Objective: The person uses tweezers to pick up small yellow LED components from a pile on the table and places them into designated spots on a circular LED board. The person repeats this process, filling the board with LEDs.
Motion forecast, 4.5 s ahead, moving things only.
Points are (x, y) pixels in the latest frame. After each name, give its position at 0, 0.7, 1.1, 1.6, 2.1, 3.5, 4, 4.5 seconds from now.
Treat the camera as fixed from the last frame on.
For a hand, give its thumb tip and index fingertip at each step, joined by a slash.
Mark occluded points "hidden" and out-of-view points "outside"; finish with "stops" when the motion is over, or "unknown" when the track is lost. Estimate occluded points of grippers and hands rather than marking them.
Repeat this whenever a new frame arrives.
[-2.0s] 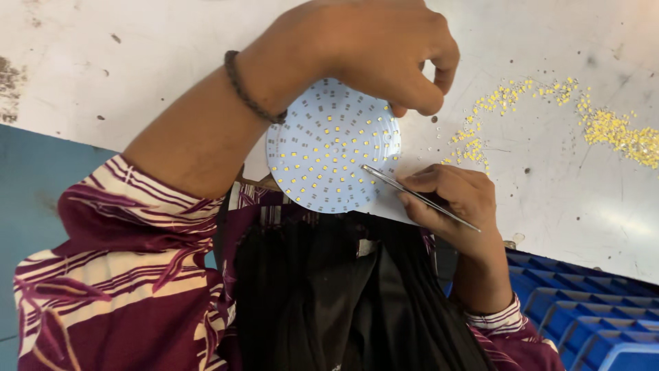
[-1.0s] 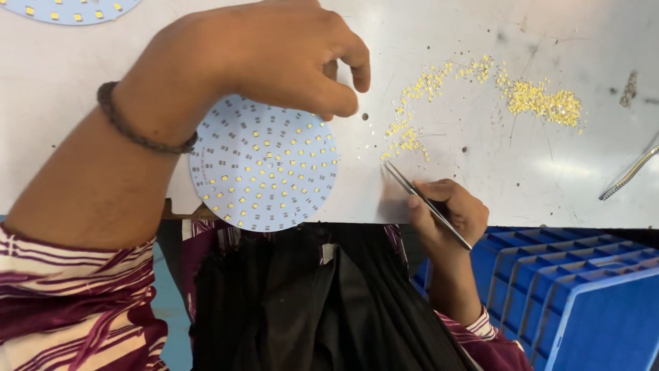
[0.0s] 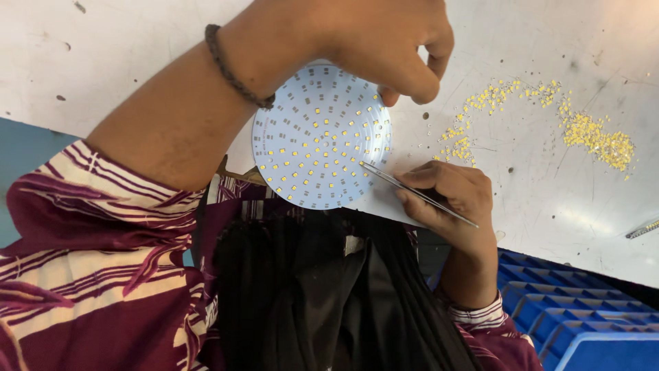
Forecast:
metal tweezers: (420, 195) (425, 198) (392, 218) (391, 216) (390, 215) (459, 208) (457, 215) (421, 225)
right hand: (398, 190)/(410, 181) (401, 193)/(414, 184) (372, 204)/(391, 201) (373, 199)/(389, 201) (371, 198)/(388, 199) (445, 192)/(457, 189) (434, 198)/(442, 195) (406, 208)/(420, 208)

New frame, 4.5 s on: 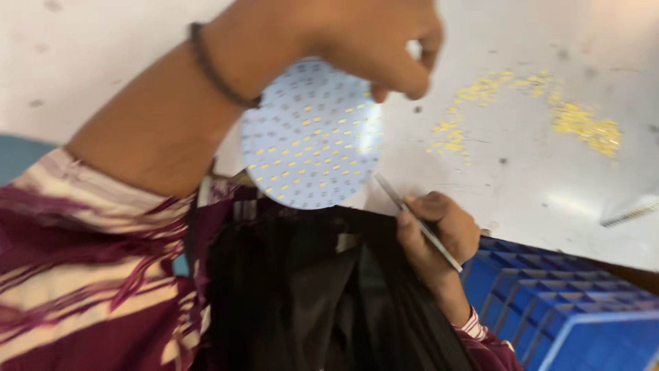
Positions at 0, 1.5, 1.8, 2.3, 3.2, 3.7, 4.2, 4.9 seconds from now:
metal tweezers: (419, 224) (450, 207) (447, 212) (453, 212) (457, 210) (399, 227) (376, 228) (426, 221)
small yellow LED chip: hidden (422, 159) (422, 159) (422, 159) (422, 159) (356, 178) (343, 173) hidden
left hand: (416, 94)/(419, 81) (405, 93)/(420, 69) (400, 95)/(416, 71) (398, 96)/(415, 71) (397, 95)/(411, 71) (415, 87)/(421, 71) (411, 81)/(415, 67) (399, 83)/(411, 66)
right hand: (405, 207)/(418, 206) (429, 199)/(445, 191) (425, 205)/(443, 196) (431, 200)/(448, 197) (439, 196)/(453, 196) (387, 211)/(403, 212) (360, 210)/(376, 213) (416, 205)/(429, 204)

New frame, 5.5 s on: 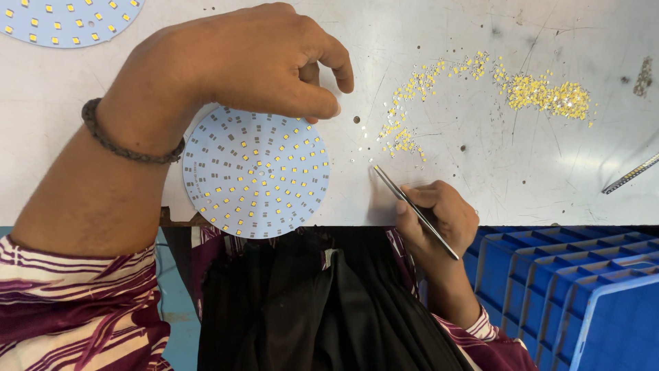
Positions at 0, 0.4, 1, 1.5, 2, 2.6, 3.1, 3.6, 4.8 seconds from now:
metal tweezers: (416, 212) (418, 216) (416, 218) (343, 251) (409, 221) (424, 193) (422, 194) (419, 192) (422, 237)
small yellow LED chip: (371, 161) (377, 171) (374, 171) (298, 206) hidden hidden hidden hidden hidden
left hand: (323, 108)/(338, 83) (326, 106)/(341, 74) (334, 103)/(346, 75) (334, 98)/(343, 81) (334, 92)/(347, 72) (332, 101)/(344, 77) (330, 102)/(343, 77) (329, 100)/(343, 76) (334, 98)/(349, 76)
right hand: (393, 196)/(410, 198) (396, 201)/(413, 200) (397, 203)/(410, 203) (322, 233)/(339, 233) (387, 197)/(397, 200) (408, 173)/(418, 172) (405, 176)/(416, 173) (404, 178)/(415, 171) (399, 199)/(410, 201)

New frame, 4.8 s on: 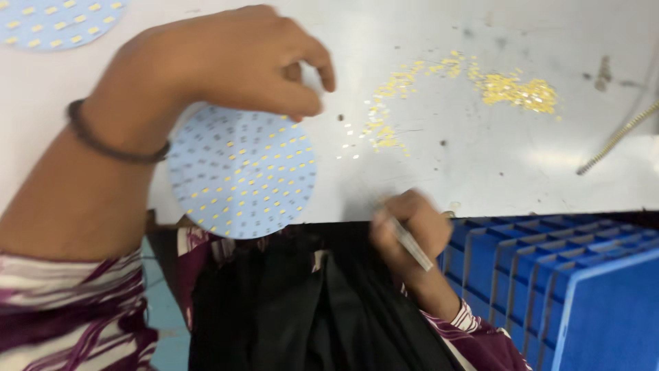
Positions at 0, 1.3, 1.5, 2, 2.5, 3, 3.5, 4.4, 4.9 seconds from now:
metal tweezers: (405, 237) (436, 194) (410, 209) (285, 189) (283, 186) (433, 165) (425, 161) (376, 219) (370, 210)
small yellow LED chip: hidden (404, 148) (369, 163) (222, 152) hidden hidden hidden hidden hidden
left hand: (307, 106)/(321, 84) (298, 106)/(311, 80) (313, 100)/(322, 80) (306, 100)/(315, 92) (309, 100)/(316, 91) (315, 114)/(325, 90) (313, 119)/(322, 92) (314, 106)/(320, 89) (307, 110)/(314, 93)
right hand: (379, 202)/(391, 203) (424, 181)/(433, 181) (391, 191)/(402, 193) (260, 183)/(272, 176) (263, 182)/(273, 174) (420, 154)/(423, 150) (407, 150)/(414, 145) (351, 214)/(361, 204) (353, 206)/(363, 195)

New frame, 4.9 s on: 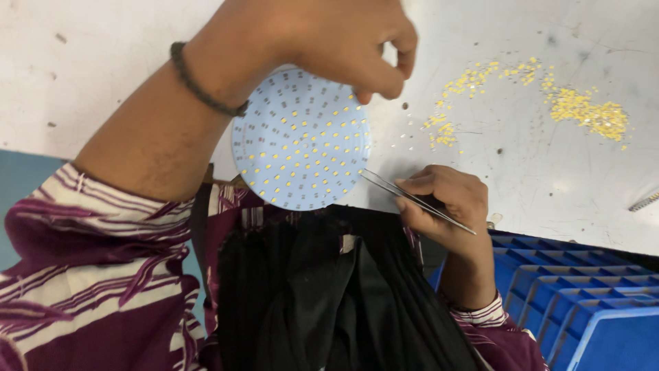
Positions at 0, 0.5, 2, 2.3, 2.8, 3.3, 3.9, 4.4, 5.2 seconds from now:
metal tweezers: (418, 202) (454, 199) (459, 200) (491, 177) (424, 214) (420, 203) (463, 189) (457, 187) (455, 187)
small yellow LED chip: hidden hidden (409, 157) (394, 165) (368, 177) (362, 172) hidden hidden hidden
left hand: (388, 87)/(393, 74) (385, 92)/(398, 72) (395, 100)/(403, 81) (398, 107)/(407, 86) (405, 100)/(409, 87) (404, 105)/(403, 94) (410, 107)/(416, 92) (401, 110)/(413, 88) (406, 109)/(411, 93)
right hand: (402, 195)/(414, 186) (447, 181)/(456, 180) (439, 185)/(448, 182) (520, 182)/(501, 192) (406, 206)/(418, 202) (393, 196)/(410, 190) (446, 174)/(455, 173) (437, 174)/(450, 170) (432, 179)/(443, 174)

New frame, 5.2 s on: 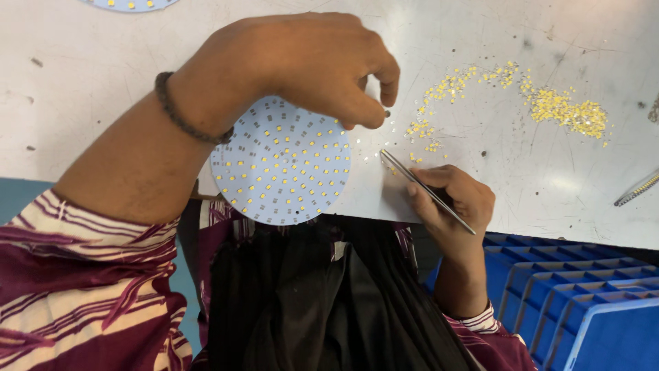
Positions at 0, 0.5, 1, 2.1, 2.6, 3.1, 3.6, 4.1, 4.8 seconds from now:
metal tweezers: (429, 192) (404, 211) (460, 200) (373, 246) (374, 243) (436, 219) (427, 214) (389, 239) (372, 227)
small yellow LED chip: hidden hidden hidden hidden hidden (393, 166) (393, 166) (347, 191) (327, 186)
left hand: (372, 119)/(379, 103) (372, 118)/(379, 100) (360, 121)/(374, 101) (369, 110)/(379, 94) (369, 112)/(381, 95) (370, 110)/(385, 86) (374, 112)/(385, 85) (373, 87)/(380, 71) (357, 92)/(368, 58)
right hand: (407, 185)/(418, 179) (378, 206)/(388, 195) (435, 185)/(445, 186) (352, 229)/(369, 228) (352, 225)/(369, 225) (414, 203)/(429, 205) (407, 199)/(426, 200) (369, 219)/(384, 219) (351, 214)/(367, 212)

